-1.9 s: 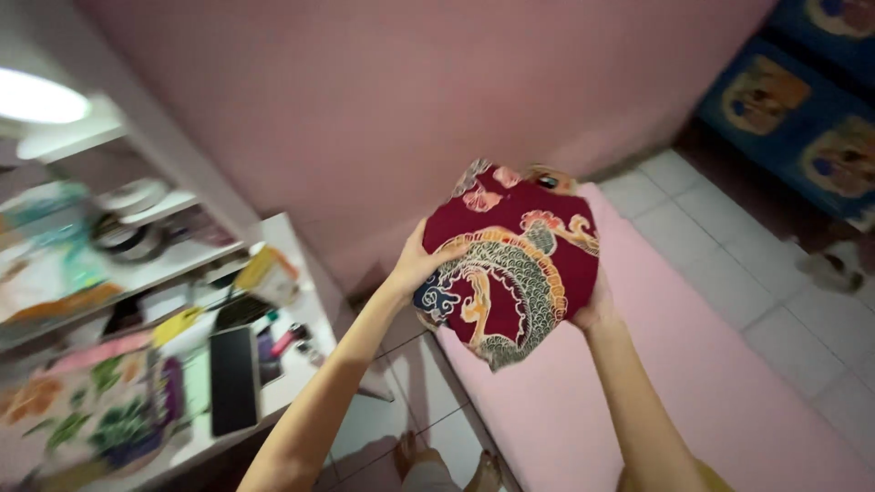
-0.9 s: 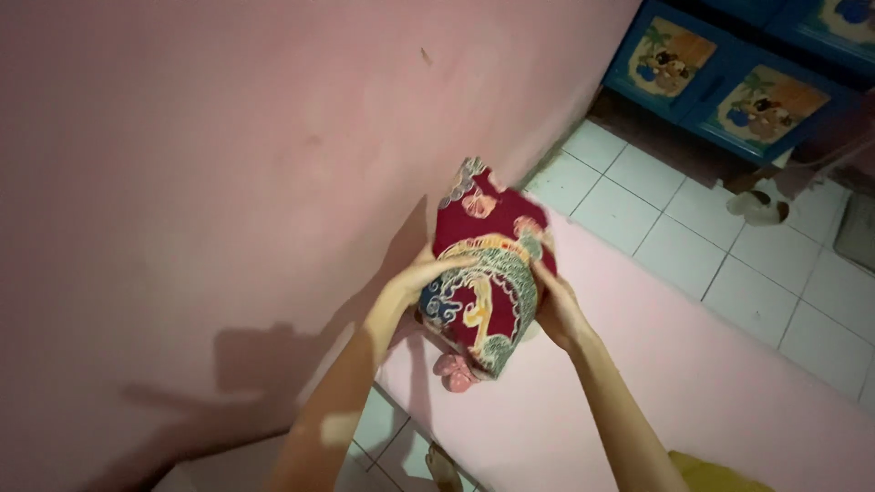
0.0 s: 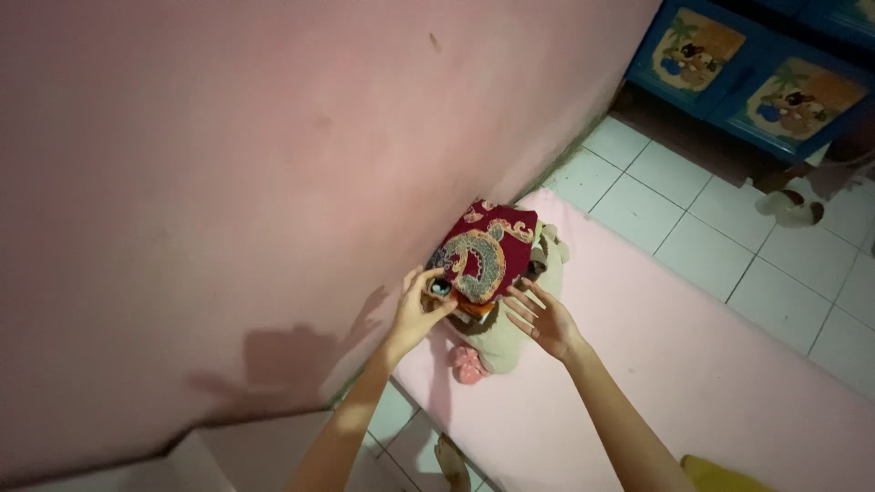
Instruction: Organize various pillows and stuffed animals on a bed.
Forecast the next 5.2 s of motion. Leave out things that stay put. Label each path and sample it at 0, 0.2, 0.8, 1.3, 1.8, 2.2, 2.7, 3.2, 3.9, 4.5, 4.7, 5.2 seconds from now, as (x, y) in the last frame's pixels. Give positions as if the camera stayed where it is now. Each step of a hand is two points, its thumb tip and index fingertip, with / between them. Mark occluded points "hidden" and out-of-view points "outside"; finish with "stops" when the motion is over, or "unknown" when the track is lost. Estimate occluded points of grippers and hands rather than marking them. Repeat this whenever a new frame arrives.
folded maroon batik cloth: (485, 249) (485, 249) (485, 249) (484, 246) (480, 258) (477, 258) (506, 242) (495, 259) stops
cream and brown plush pillow: (509, 325) (509, 325) (509, 325) (509, 325) (509, 325) (508, 299) (504, 323) (521, 322) stops
left hand: (455, 306)/(440, 270) (460, 326)/(446, 293) (449, 303)/(454, 308) (472, 277)/(478, 278) (439, 298)/(441, 288) (422, 296)/(423, 297) (456, 295)/(457, 290) (426, 307)/(424, 300) (437, 301)/(443, 291) (337, 481)/(346, 447) outside outside
right hand: (538, 285)/(522, 278) (550, 306)/(532, 297) (535, 302)/(520, 295) (499, 264)/(515, 264) (500, 284)/(515, 276) (523, 288)/(559, 297) (532, 306)/(550, 285) (523, 312)/(542, 299) (512, 290)/(506, 274) (430, 446)/(409, 423) outside outside

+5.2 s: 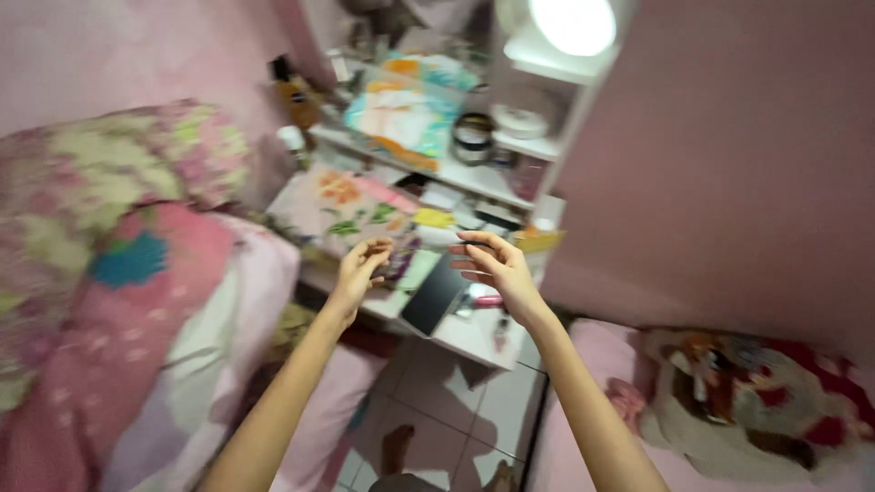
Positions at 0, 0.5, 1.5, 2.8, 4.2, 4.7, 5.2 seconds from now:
folded pale pink floral cloth: (342, 219) (342, 219) (370, 189) (726, 405) (779, 362) stops
left hand: (384, 254)/(390, 246) (340, 241)/(341, 245) (299, 179)/(334, 181) (801, 395)/(787, 365) (863, 354)/outside (788, 352)/(800, 336) (637, 289)/(651, 261)
right hand: (473, 248)/(461, 236) (383, 247)/(378, 240) (444, 223)/(419, 218) (853, 459)/(818, 444) outside outside/(871, 366) (691, 265)/(664, 248)

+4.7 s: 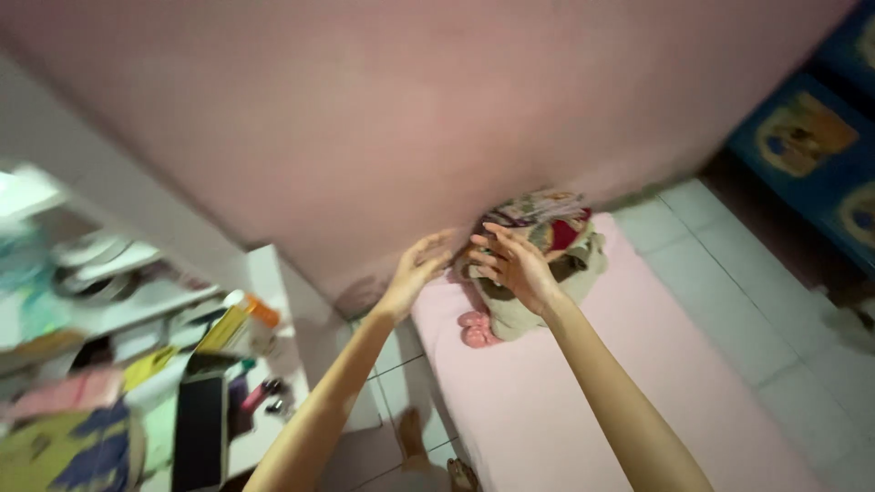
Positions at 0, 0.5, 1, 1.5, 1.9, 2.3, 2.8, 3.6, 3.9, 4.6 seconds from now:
folded yellow and blue cloth: (68, 454) (68, 454) (68, 454) (68, 454) (40, 469) outside (86, 460) (444, 332) (483, 334) (504, 249)
left hand: (443, 254)/(447, 233) (253, 331)/(259, 293) outside outside/(48, 457) outside/(83, 442) outside outside (403, 318)/(421, 309) (471, 314)/(476, 291) (493, 227)/(506, 198)
right hand: (504, 232)/(487, 223) (281, 276)/(265, 272) outside (44, 489)/(49, 480) (87, 467)/(91, 459) (45, 491)/(48, 480) (110, 428)/(102, 405) (480, 301)/(464, 296) (527, 326)/(516, 318) (531, 243)/(551, 225)

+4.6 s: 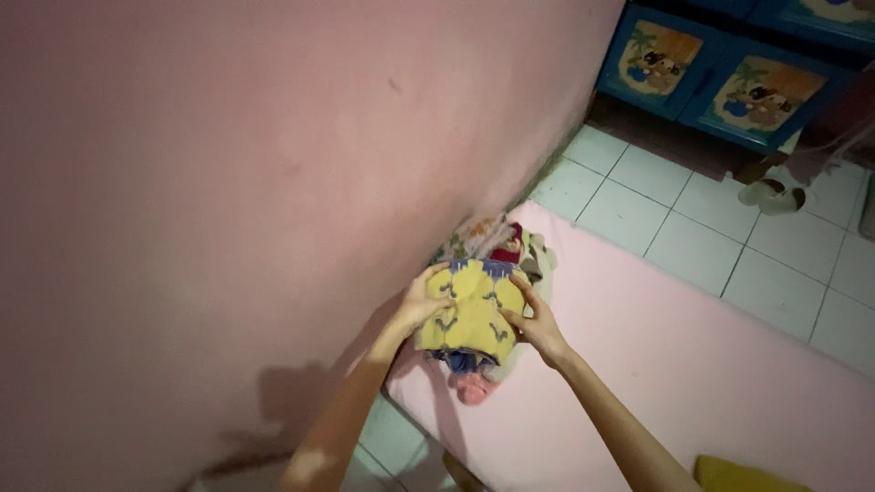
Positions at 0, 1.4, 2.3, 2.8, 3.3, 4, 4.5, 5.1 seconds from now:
folded yellow and blue cloth: (472, 312) (482, 252) stops
left hand: (453, 304)/(449, 265) (429, 264)/(416, 239) outside outside unknown
right hand: (502, 311)/(510, 276) (511, 260)/(504, 250) (464, 436)/(438, 422) outside unknown

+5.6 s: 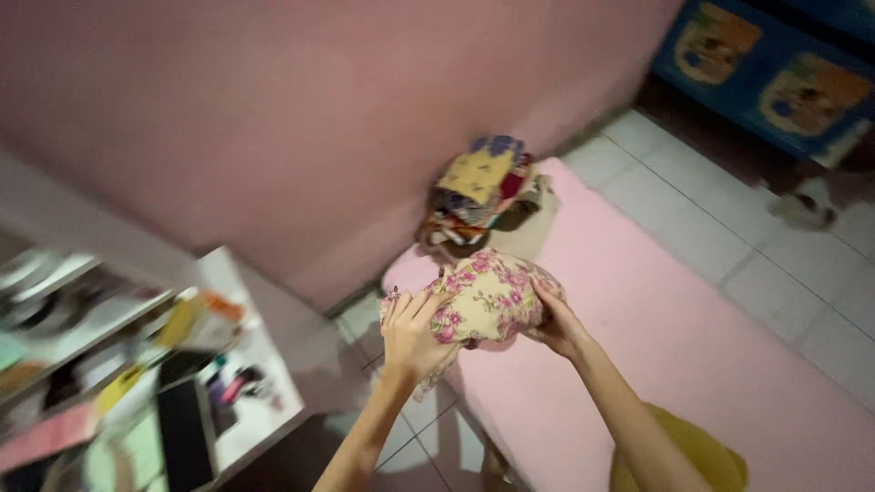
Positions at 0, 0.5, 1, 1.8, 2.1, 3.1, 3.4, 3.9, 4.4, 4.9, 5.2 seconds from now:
cream floral bolster: (481, 301) (531, 301) (527, 269) (522, 295) stops
left hand: (461, 337)/(451, 295) (543, 295)/(550, 258) (513, 289)/(516, 257) (489, 267)/(482, 240) (476, 253)/(463, 224) outside outside outside unknown
right hand: (537, 282)/(535, 281) (571, 267)/(571, 272) (563, 255)/(572, 267) (555, 254)/(545, 253) (540, 239)/(530, 240) outside outside outside outside outside (293, 435)/(272, 429)

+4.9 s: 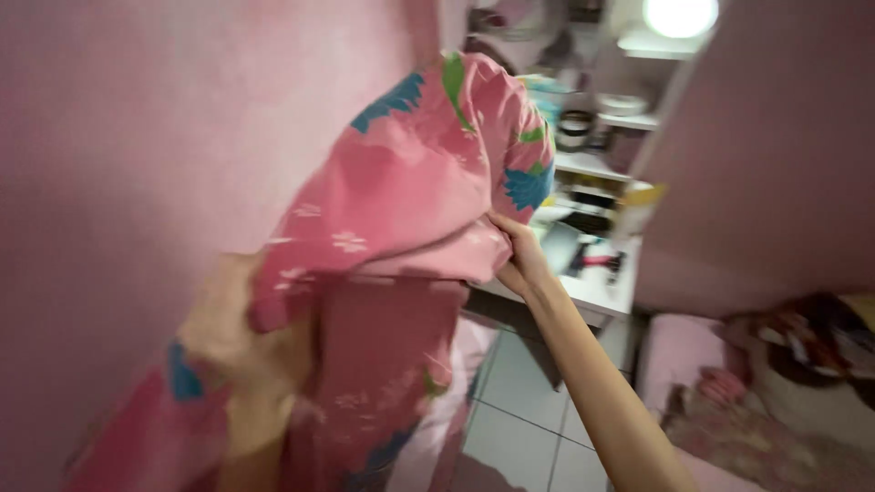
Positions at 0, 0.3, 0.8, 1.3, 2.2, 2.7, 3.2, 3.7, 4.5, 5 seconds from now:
pink bolster with blue flowers: (376, 280) (656, 343) outside outside outside outside outside (861, 470) outside outside
left hand: (309, 268)/(278, 259) (688, 352)/(670, 328) outside outside outside (823, 445)/(843, 434) (771, 421)/(775, 409) (686, 400)/(724, 407) (873, 366)/outside (681, 290)/(694, 266)
right hand: (491, 213)/(471, 207) (689, 296)/(668, 283) outside outside outside outside outside (821, 488)/(863, 473) outside (758, 313)/(747, 278)

